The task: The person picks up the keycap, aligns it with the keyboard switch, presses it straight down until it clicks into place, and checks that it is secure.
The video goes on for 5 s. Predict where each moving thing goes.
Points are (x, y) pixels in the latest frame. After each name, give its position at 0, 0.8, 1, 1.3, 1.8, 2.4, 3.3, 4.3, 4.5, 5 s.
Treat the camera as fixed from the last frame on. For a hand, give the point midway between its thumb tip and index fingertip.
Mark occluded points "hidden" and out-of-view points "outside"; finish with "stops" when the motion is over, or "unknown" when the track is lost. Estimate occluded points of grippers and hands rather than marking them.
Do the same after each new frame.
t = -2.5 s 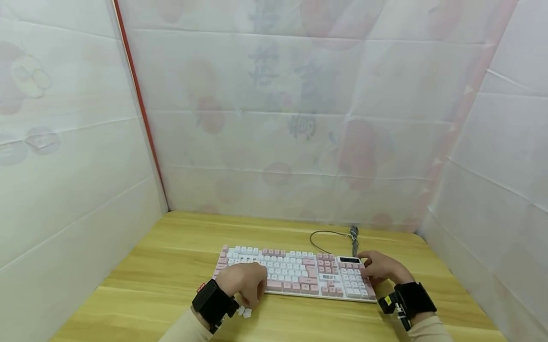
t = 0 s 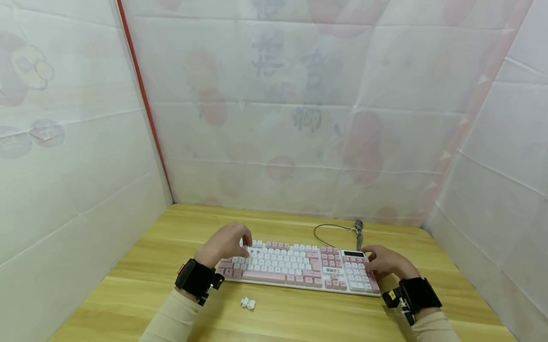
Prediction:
white keycap: (241, 243) (246, 241) (251, 243) (255, 242) hidden hidden hidden hidden hidden hidden
left hand: (252, 256) (255, 251) (259, 250) (261, 247) (262, 247) (264, 247) (260, 250) stops

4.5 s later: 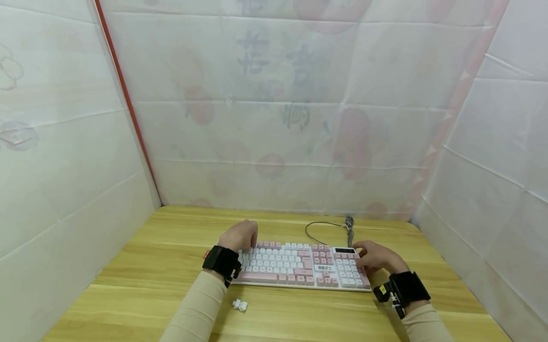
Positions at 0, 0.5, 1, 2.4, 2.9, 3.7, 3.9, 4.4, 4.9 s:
left hand: (251, 251) (251, 252) (251, 251) (252, 246) (255, 241) (252, 242) (252, 243) (251, 242) (253, 255)

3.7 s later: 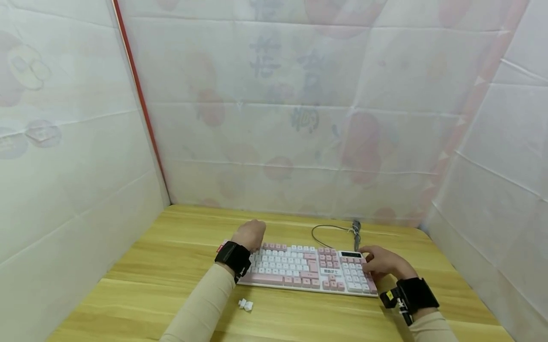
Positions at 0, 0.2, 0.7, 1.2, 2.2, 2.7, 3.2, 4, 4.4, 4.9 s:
left hand: (258, 243) (258, 244) (257, 242) (259, 255) (267, 266) (265, 281) (259, 300) (255, 309) (253, 308) (259, 307)

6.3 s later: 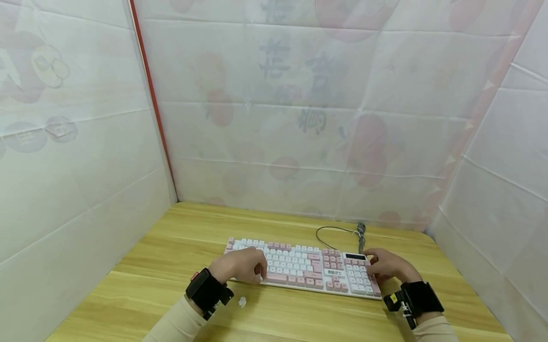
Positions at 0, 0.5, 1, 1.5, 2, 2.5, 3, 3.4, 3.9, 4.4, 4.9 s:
white keycap: hidden hidden hidden (252, 264) (250, 261) (249, 259) (247, 260) (248, 260) (249, 258) (248, 255) (249, 253)
left hand: (262, 286) (262, 280) (264, 275) (258, 275) (254, 271) (253, 270) (251, 271) (250, 269) (253, 268) (254, 263) (254, 261)

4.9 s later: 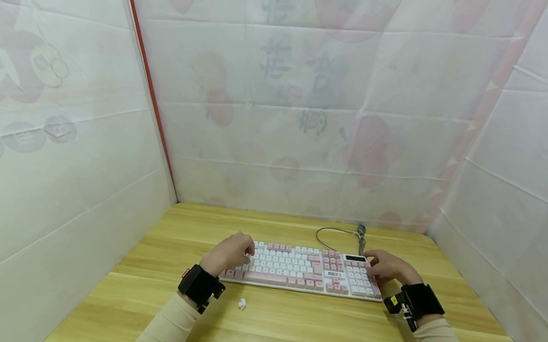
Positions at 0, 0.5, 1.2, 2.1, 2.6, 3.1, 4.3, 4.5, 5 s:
left hand: (254, 262) (254, 262) (253, 261) (254, 257) (254, 253) (253, 251) (256, 252) stops

